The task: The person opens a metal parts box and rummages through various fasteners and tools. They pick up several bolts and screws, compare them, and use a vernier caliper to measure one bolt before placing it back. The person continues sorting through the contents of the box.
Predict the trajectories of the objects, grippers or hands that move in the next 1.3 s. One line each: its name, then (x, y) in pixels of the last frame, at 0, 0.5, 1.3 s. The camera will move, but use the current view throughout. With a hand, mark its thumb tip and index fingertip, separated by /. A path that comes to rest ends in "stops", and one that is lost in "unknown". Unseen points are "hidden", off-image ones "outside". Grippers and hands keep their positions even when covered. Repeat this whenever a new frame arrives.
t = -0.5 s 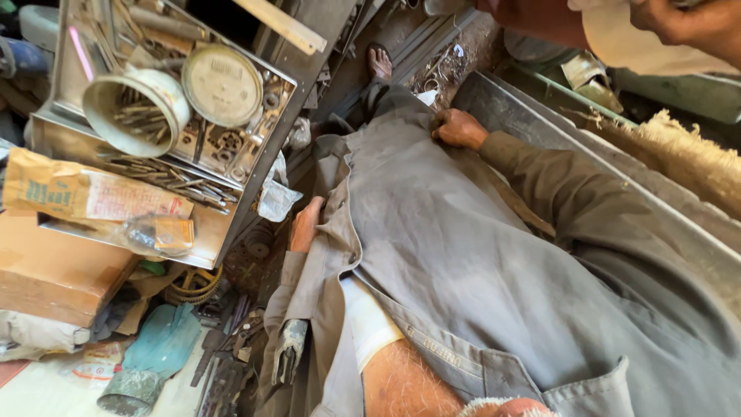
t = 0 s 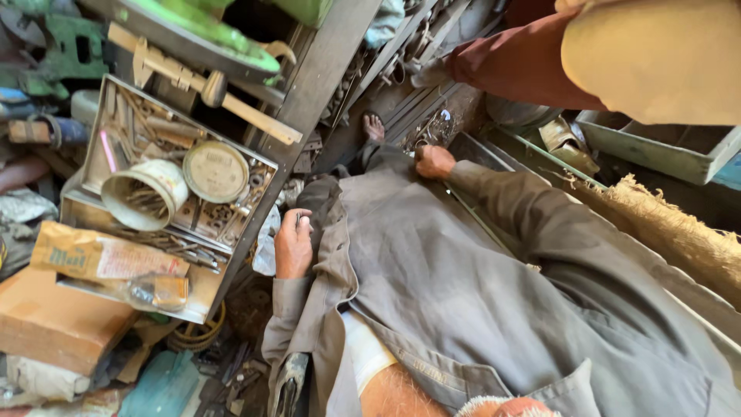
small metal bolt: (302, 221) (341, 197) (250, 168)
left hand: (306, 220)/(308, 215) (334, 196)/(340, 201) (258, 157)/(262, 154)
right hand: (413, 165)/(410, 163) (419, 147)/(426, 136) (411, 177)/(409, 162)

